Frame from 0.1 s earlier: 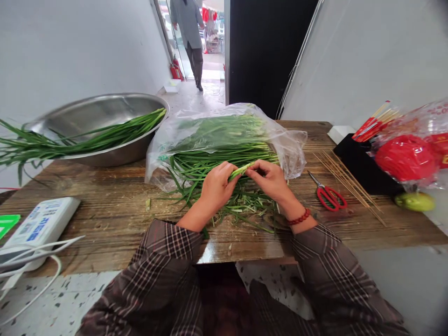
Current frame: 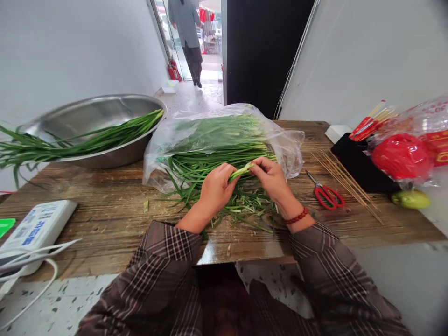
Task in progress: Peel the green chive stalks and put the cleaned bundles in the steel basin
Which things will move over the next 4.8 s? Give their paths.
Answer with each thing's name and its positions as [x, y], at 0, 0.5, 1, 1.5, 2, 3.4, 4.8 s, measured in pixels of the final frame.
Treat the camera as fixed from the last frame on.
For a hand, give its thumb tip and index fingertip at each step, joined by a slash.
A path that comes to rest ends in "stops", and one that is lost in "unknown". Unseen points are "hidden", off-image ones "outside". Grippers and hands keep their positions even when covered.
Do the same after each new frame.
bundle of green chive stalks: [235, 174] [232, 171] [233, 172] [226, 166] [226, 168] [234, 172] [222, 167]
left hand: [238, 174]/[235, 180] [236, 172]/[233, 176] [239, 176]/[235, 179] [233, 168]/[230, 176] [234, 168]/[237, 166] [239, 175]/[233, 184] [230, 166]/[229, 169]
right hand: [250, 164]/[252, 169] [254, 167]/[256, 157] [290, 144]/[282, 148] [271, 166]/[268, 164] [260, 167]/[259, 166] [254, 174]/[254, 167] [259, 171]/[258, 174]

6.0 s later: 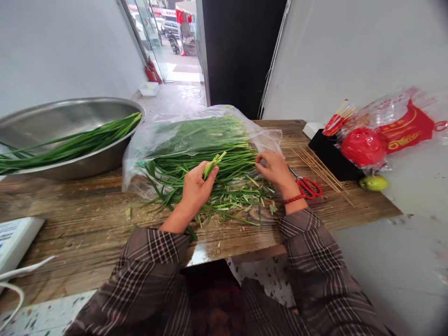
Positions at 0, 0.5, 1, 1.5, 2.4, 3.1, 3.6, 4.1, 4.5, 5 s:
bundle of green chive stalks: [210, 168] [190, 167] [221, 173] [222, 172] [219, 173] [221, 176] [211, 171] [217, 173] [221, 175] [190, 158]
left hand: [217, 168]/[215, 175] [204, 161]/[207, 161] [227, 174]/[225, 182] [227, 175]/[227, 178] [225, 174]/[220, 182] [227, 177]/[223, 183] [220, 170]/[219, 177] [225, 173]/[224, 182] [228, 177]/[229, 179] [206, 156]/[210, 161]
right hand: [258, 164]/[256, 164] [247, 165]/[248, 163] [243, 162]/[244, 166] [235, 174]/[235, 159] [255, 157]/[250, 159] [235, 167]/[235, 169] [236, 176]/[234, 175] [234, 171]/[235, 174] [250, 158]/[244, 161] [258, 152]/[249, 159]

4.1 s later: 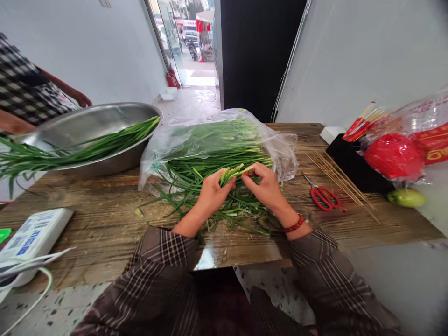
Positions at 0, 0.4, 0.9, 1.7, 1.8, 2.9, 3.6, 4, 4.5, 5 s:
bundle of green chive stalks: [226, 176] [231, 179] [200, 162] [107, 99] [174, 141] [214, 171] [226, 179] [227, 179] [206, 170] [205, 170]
left hand: [235, 177]/[233, 186] [238, 182]/[238, 183] [216, 160]/[219, 165] [144, 104]/[137, 103] [189, 139]/[185, 139] [221, 175]/[220, 176] [228, 183]/[229, 185] [229, 184]/[230, 184] [213, 171]/[212, 175] [211, 172]/[211, 177]
right hand: [244, 176]/[244, 179] [261, 163]/[255, 165] [269, 157]/[260, 163] [267, 159]/[262, 156] [269, 158]/[264, 156] [248, 171]/[244, 166] [240, 185]/[237, 186] [237, 181]/[237, 182] [252, 171]/[254, 183] [242, 185]/[240, 181]

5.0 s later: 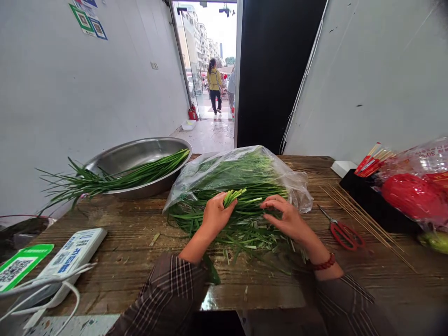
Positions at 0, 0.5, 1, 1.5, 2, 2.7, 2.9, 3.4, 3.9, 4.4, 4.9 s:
bundle of green chive stalks: [230, 198] [230, 199] [232, 199] [227, 195] [248, 209] [253, 213] [256, 213] [248, 208] [253, 213] [239, 201] [234, 198]
left hand: [235, 200]/[234, 204] [235, 201]/[233, 207] [240, 203]/[239, 206] [241, 196]/[242, 199] [253, 213]/[249, 218] [253, 217]/[252, 221] [256, 218]/[254, 221] [251, 212]/[250, 215] [253, 217]/[252, 220] [247, 203]/[243, 206] [243, 199]/[239, 209]
right hand: [264, 215]/[261, 211] [265, 209]/[261, 208] [268, 208]/[264, 202] [267, 208]/[263, 209] [264, 209]/[262, 209] [260, 218]/[261, 205] [263, 218]/[261, 206] [271, 207]/[268, 206] [266, 208]/[265, 213] [257, 225]/[253, 216] [279, 200]/[274, 195]

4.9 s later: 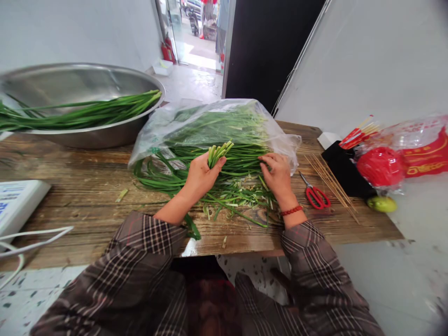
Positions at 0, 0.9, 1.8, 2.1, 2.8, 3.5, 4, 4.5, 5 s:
bundle of green chive stalks: [215, 157] [219, 161] [228, 167] [230, 166] [229, 166] [159, 131] [216, 158] [219, 163] [214, 159]
left hand: [225, 159]/[220, 169] [230, 161]/[229, 164] [244, 174]/[240, 172] [245, 175]/[240, 176] [241, 168]/[241, 169] [182, 125]/[186, 132] [217, 161]/[220, 156] [220, 167]/[222, 168] [217, 160]/[218, 162]
right hand: [263, 164]/[258, 159] [285, 157]/[282, 158] [265, 160]/[268, 157] [264, 162]/[263, 157] [254, 166]/[248, 167] [285, 151]/[283, 151] [257, 162]/[260, 159] [265, 159]/[264, 160] [238, 175]/[239, 180]

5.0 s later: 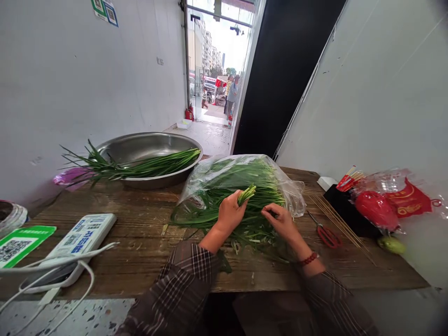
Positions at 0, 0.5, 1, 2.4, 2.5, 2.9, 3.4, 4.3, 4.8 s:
bundle of green chive stalks: [244, 197] [243, 196] [244, 197] [230, 189] [244, 200] [248, 200] [259, 213] [248, 200] [248, 201]
left hand: [247, 198]/[246, 199] [246, 198]/[245, 200] [247, 198]/[245, 202] [236, 188]/[235, 184] [246, 198]/[249, 192] [250, 201]/[253, 196] [254, 211]/[261, 207] [252, 201]/[250, 203] [252, 203]/[249, 206]
right hand: [263, 211]/[262, 216] [274, 208]/[269, 203] [271, 216]/[270, 216] [271, 198]/[269, 196] [271, 198]/[269, 195] [271, 200]/[270, 192] [272, 200]/[264, 198] [285, 197]/[281, 192] [272, 204]/[273, 189]

